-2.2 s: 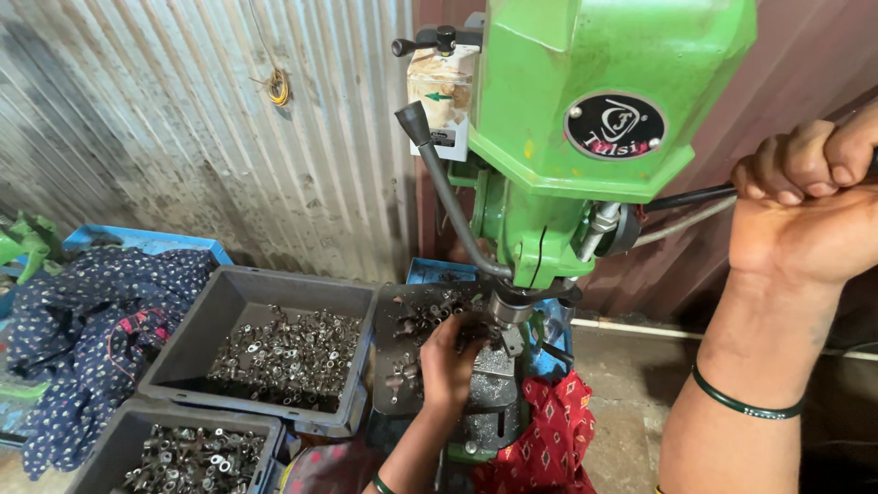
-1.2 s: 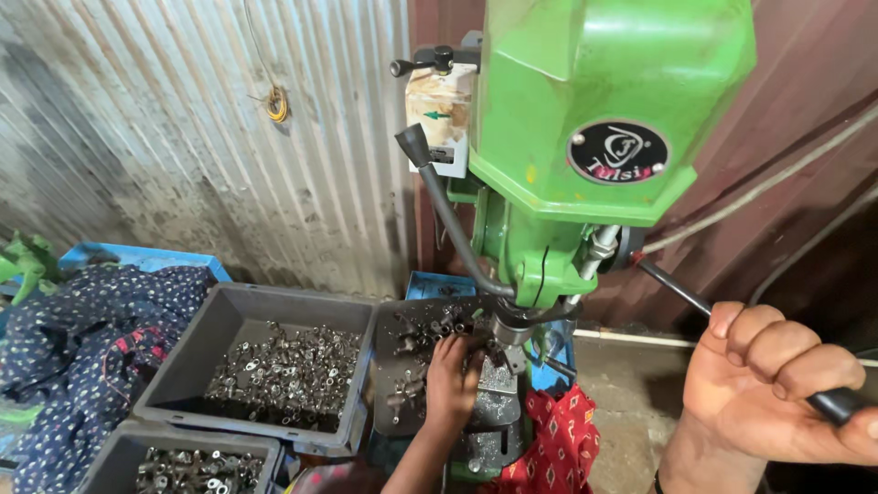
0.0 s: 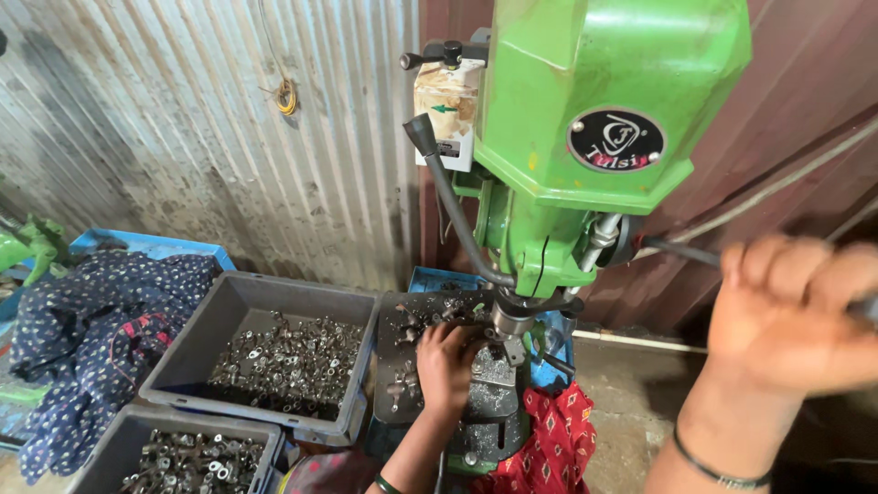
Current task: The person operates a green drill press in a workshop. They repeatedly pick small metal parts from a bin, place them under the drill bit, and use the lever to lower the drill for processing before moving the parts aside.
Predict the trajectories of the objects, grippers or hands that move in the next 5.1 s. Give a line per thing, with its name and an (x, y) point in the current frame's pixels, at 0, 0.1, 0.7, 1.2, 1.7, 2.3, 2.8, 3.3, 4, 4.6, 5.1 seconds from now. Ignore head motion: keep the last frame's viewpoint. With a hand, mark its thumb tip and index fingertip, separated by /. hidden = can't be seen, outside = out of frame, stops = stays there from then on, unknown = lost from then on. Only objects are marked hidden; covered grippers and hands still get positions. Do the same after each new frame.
black drill press feed lever: (730, 265) (722, 312) (731, 275) (733, 199) (735, 199) (736, 214) (717, 321) (740, 209) (736, 208) (731, 208) (728, 282)
left hand: (483, 343)/(478, 330) (481, 340)/(477, 325) (485, 341)/(478, 327) (422, 325)/(413, 310) (445, 333)/(435, 314) (487, 344)/(482, 327) (486, 346)/(478, 333) (474, 333)/(469, 340) (436, 334)/(432, 320) (475, 353)/(472, 342) (477, 341)/(471, 323)
right hand: outside/(817, 316) outside/(788, 363) outside/(805, 321) (844, 145)/(836, 192) outside/(838, 196) outside/(831, 242) (875, 420)/(769, 389) outside/(842, 232) unknown

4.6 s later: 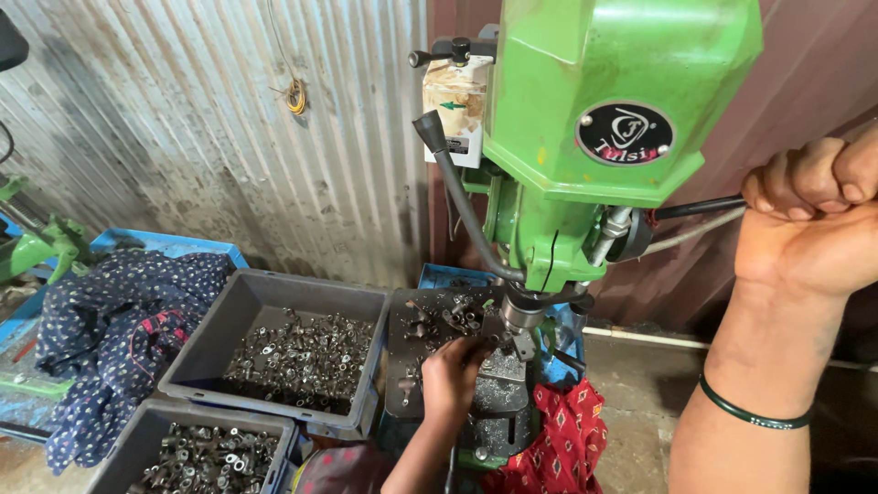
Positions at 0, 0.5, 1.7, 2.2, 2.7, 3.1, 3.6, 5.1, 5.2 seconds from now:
black drill press feed lever: (744, 200) (740, 275) (734, 300) (746, 187) (738, 192) (746, 190) (745, 225) (765, 158) (765, 161)
small dark metal part: (498, 342) (491, 331) (486, 323) hidden hidden hidden hidden hidden hidden
small dark metal part: hidden hidden hidden hidden hidden (476, 327) (496, 339) stops
left hand: (485, 349)/(481, 337) (486, 336)/(480, 319) (488, 341)/(480, 320) (420, 335)/(412, 315) (468, 392)/(469, 372) (499, 330)/(486, 313) (500, 345)/(490, 329) stops
right hand: outside/(864, 199) outside/(809, 349) outside/(792, 363) outside/(847, 187) (841, 144)/(832, 197) outside/(837, 202) outside/(846, 239) outside/(841, 161) outside/(850, 176)

